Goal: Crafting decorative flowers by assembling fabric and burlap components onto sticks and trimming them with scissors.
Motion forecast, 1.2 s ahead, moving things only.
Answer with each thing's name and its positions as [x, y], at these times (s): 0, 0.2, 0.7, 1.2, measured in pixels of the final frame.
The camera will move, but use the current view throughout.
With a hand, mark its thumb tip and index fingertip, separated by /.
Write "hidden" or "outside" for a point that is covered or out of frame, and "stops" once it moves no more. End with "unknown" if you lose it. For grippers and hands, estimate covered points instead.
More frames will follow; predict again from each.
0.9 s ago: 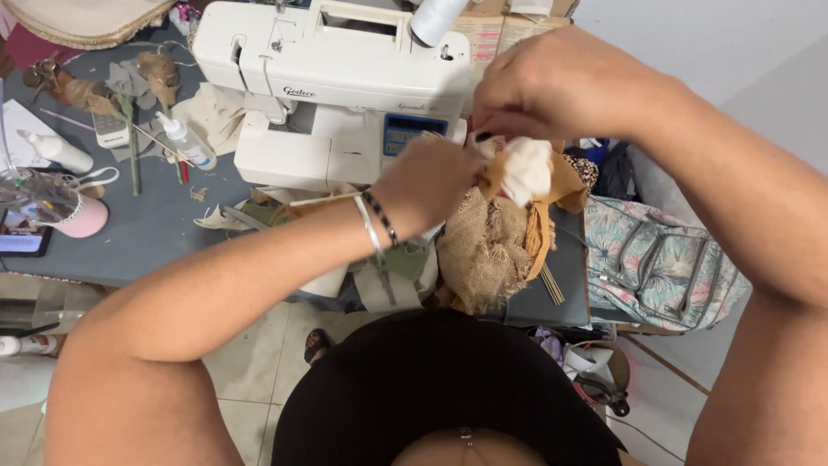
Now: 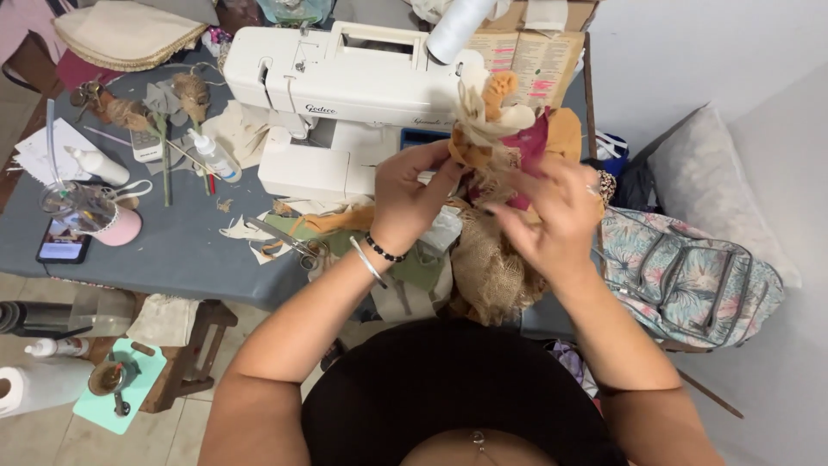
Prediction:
left hand: [461, 159]/[468, 146] [465, 160]/[473, 148] [467, 168]/[471, 159] [470, 177]/[474, 168]
right hand: [482, 201]/[498, 179] [484, 181]/[489, 169] [480, 180]/[495, 170] [493, 177]/[503, 174]

